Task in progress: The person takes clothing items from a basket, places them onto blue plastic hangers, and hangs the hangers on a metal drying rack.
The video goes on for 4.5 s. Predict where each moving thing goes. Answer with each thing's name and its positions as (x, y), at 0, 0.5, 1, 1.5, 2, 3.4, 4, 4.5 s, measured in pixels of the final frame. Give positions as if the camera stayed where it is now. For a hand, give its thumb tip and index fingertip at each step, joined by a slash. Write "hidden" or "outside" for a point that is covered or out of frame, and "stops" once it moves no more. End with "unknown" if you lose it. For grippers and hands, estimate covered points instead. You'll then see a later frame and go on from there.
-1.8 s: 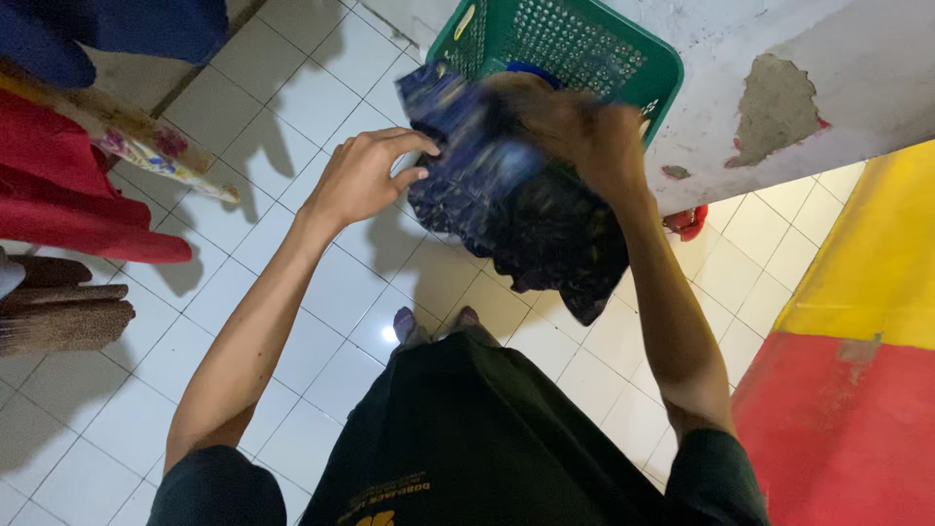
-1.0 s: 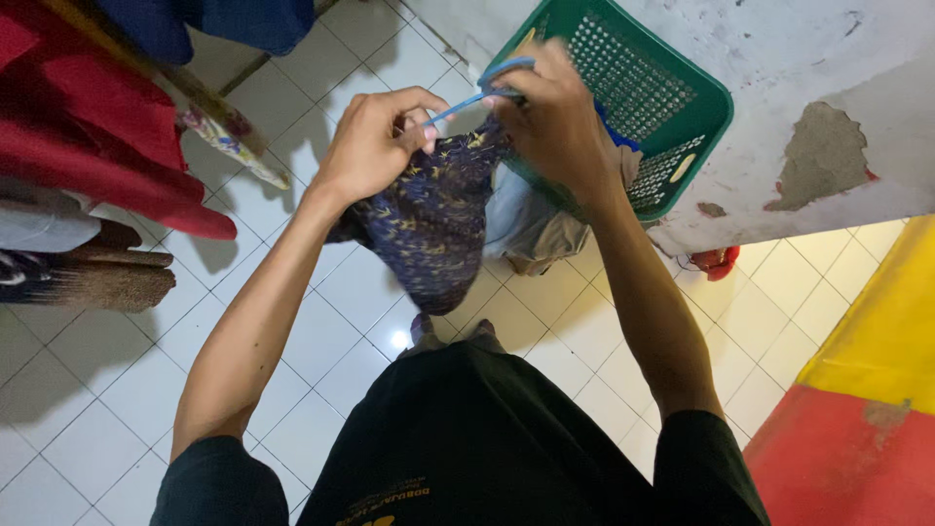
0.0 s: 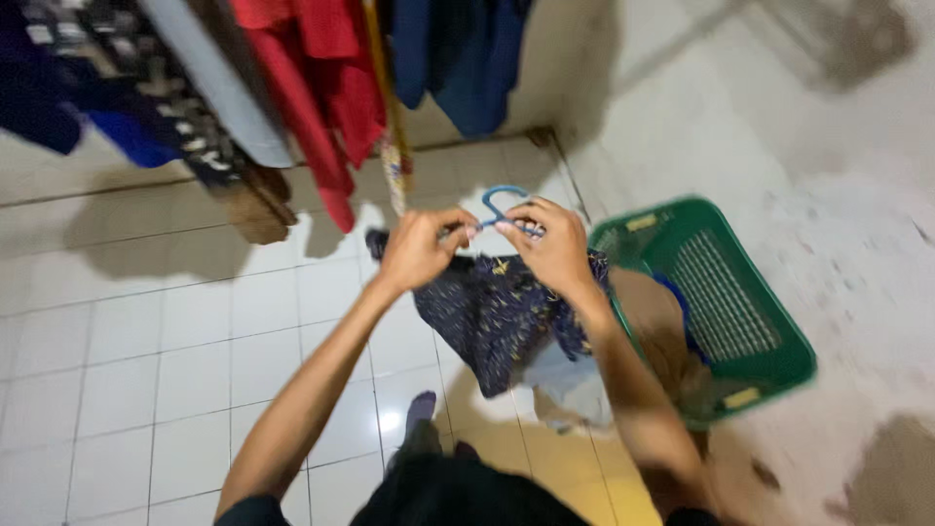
navy leaf-patterned shirt: (489, 307) (476, 256) (351, 336) (155, 317) outside outside outside outside
blue plastic hanger: (494, 222) (408, 216) (298, 230) (82, 190) outside outside outside outside
left hand: (472, 231)/(474, 226) (403, 234)/(413, 223) (289, 246)/(300, 227) (58, 267)/(73, 250) outside outside outside outside
right hand: (499, 226)/(509, 216) (416, 264)/(420, 242) (310, 263)/(309, 257) (113, 230)/(100, 226) outside outside outside outside

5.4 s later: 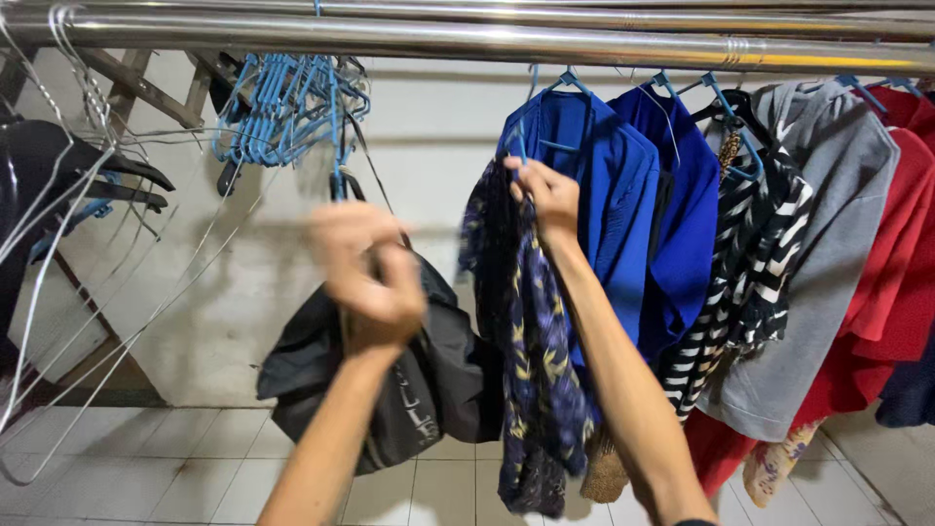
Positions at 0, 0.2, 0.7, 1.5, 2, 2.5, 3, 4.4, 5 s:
navy leaf-patterned shirt: (533, 336) (512, 325) (505, 294) (495, 248) (527, 258) (509, 259) (509, 259) hidden hidden
blue plastic hanger: (522, 146) (514, 120) (498, 129) (507, 110) (516, 114) hidden hidden hidden hidden
left hand: (384, 240)/(392, 227) (491, 239)/(498, 227) (442, 245)/(445, 235) (461, 173)/(457, 141) (474, 184)/(469, 152) (522, 289)/(520, 259) (692, 512)/(703, 500) outside outside
right hand: (526, 169)/(510, 166) (516, 131)/(503, 128) (513, 156)/(501, 159) (506, 112)/(502, 115) (506, 127)/(519, 116) (507, 333)/(521, 294) outside/(687, 502) outside outside

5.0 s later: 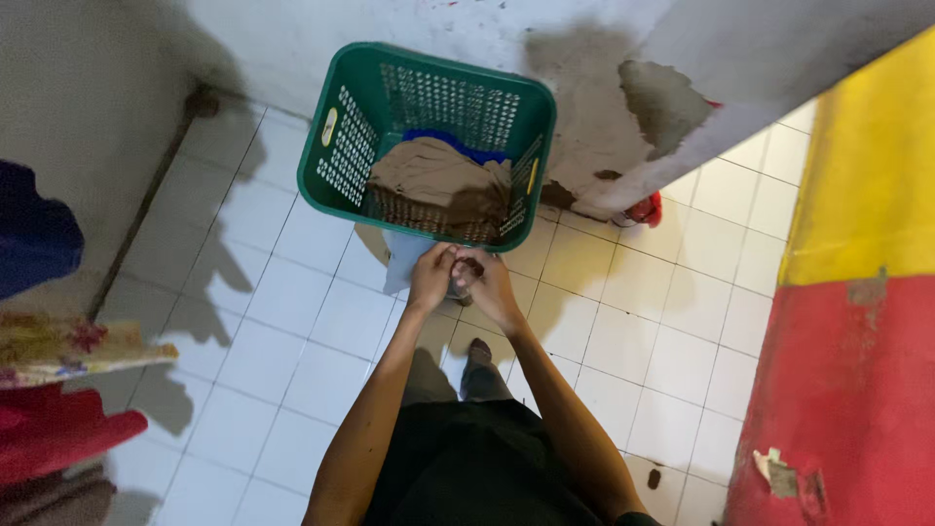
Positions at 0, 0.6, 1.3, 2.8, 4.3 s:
tan elastic-waist pants: (438, 183) (438, 183) (443, 176) (457, 189) (427, 359)
left hand: (451, 247)/(459, 251) (463, 219)/(470, 225) (446, 203)/(451, 204) (442, 226)/(436, 224) (433, 328)/(419, 315)
right hand: (461, 266)/(458, 255) (468, 237)/(466, 221) (463, 216)/(465, 207) (442, 255)/(463, 204) (426, 322)/(414, 261)

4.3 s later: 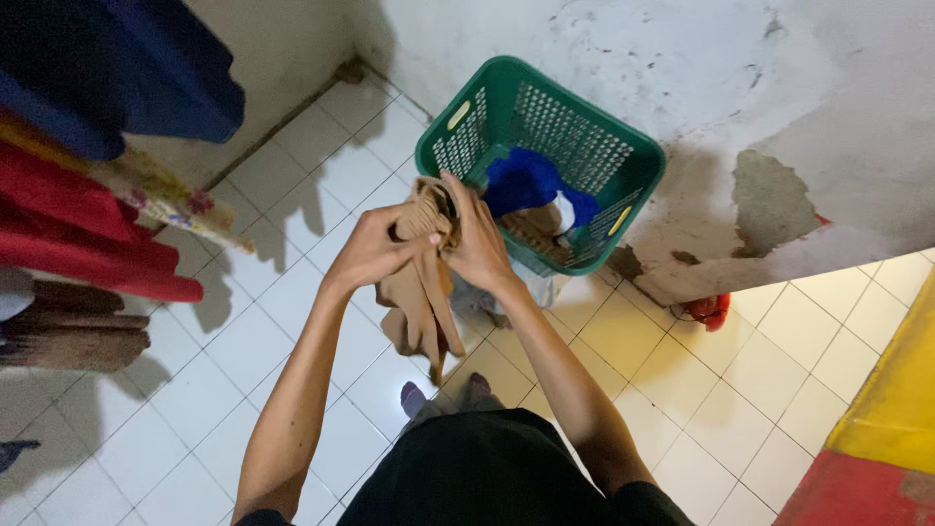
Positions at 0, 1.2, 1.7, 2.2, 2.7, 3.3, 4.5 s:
tan elastic-waist pants: (421, 270) (393, 265) (409, 269) (412, 270) (408, 276) (413, 271) (413, 279)
left hand: (437, 238)/(430, 228) (397, 234)/(371, 229) (431, 274)/(398, 232) (428, 276)/(402, 239) (415, 277)/(403, 238) (408, 278)/(399, 248) (413, 276)/(405, 250)
right hand: (434, 241)/(445, 178) (408, 238)/(441, 219) (401, 242)/(426, 235) (398, 245)/(421, 238) (397, 248)/(424, 234) (396, 245)/(413, 242) (402, 250)/(420, 237)

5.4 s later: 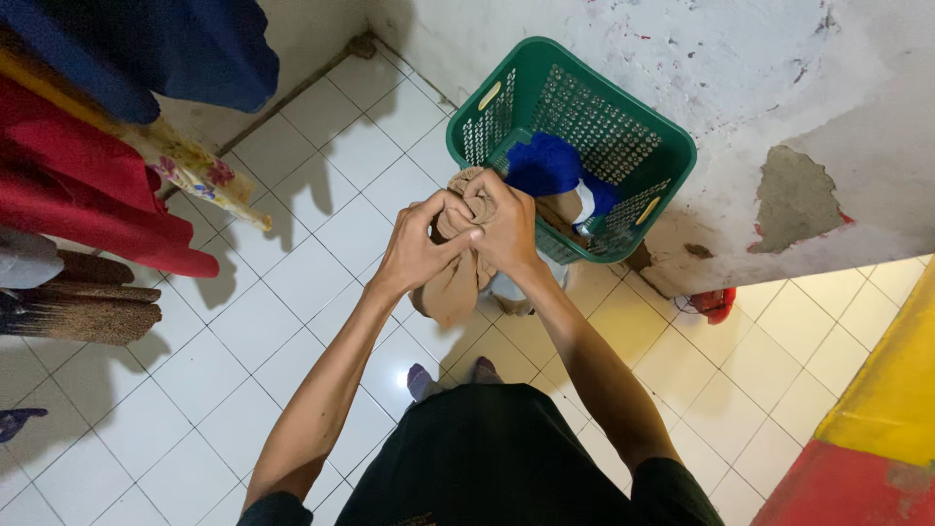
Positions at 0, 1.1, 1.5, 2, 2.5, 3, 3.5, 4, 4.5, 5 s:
tan elastic-waist pants: (457, 256) (465, 238) (464, 239) (464, 242) (462, 244) (463, 230) (465, 228) (446, 211) (423, 223) (416, 159)
left hand: (472, 235)/(463, 221) (463, 243)/(464, 211) (459, 245)/(454, 220) (459, 247)/(452, 219) (459, 246)/(455, 221) (405, 213)/(397, 168) (386, 199)/(370, 192) (366, 148)/(355, 153) (435, 151)/(425, 108) (375, 27)/(375, 17)
right hand: (451, 208)/(473, 200) (458, 199)/(477, 199) (452, 201)/(473, 206) (452, 203)/(473, 208) (451, 203)/(471, 206) (524, 170)/(531, 162) (561, 170)/(553, 165) (505, 199)/(510, 184) (427, 149)/(424, 120) (415, 21)/(418, 14)

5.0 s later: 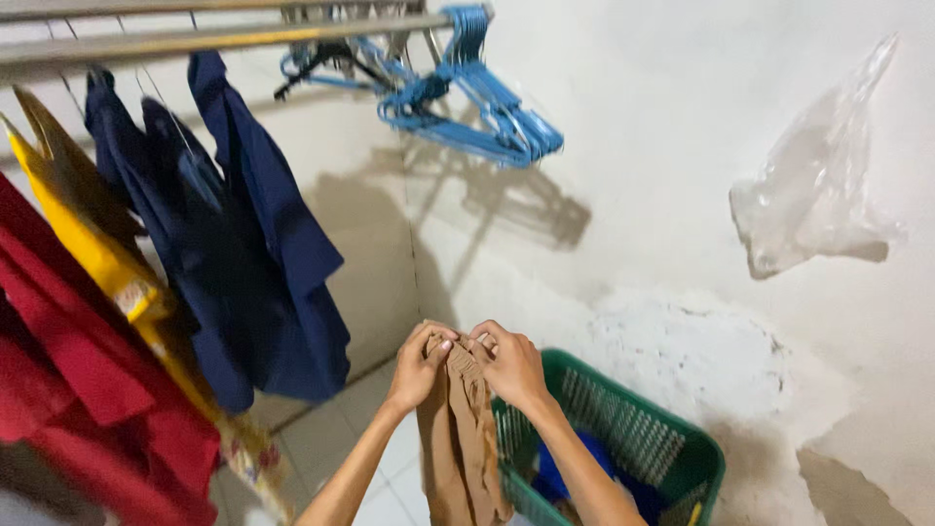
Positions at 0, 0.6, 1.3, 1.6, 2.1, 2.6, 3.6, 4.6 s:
tan elastic-waist pants: (460, 431) (435, 302) (452, 285) (444, 290) (435, 407) (421, 449) (409, 431) (404, 428)
blue plastic hanger: hidden hidden (450, 84) (437, 128) (483, 310) (464, 351) (444, 350) (437, 350)
left hand: (448, 345)/(450, 340) (438, 203)/(441, 197) (434, 176)/(435, 170) (441, 206)/(441, 202) (434, 352)/(429, 342) (385, 395)/(379, 369) (394, 395)/(411, 379) (382, 405)/(392, 385)
right hand: (473, 345)/(475, 341) (476, 160)/(483, 152) (475, 122)/(480, 115) (490, 182)/(498, 181) (454, 378)/(467, 366) (481, 438)/(491, 432) (464, 387)/(468, 355) (483, 382)/(474, 382)

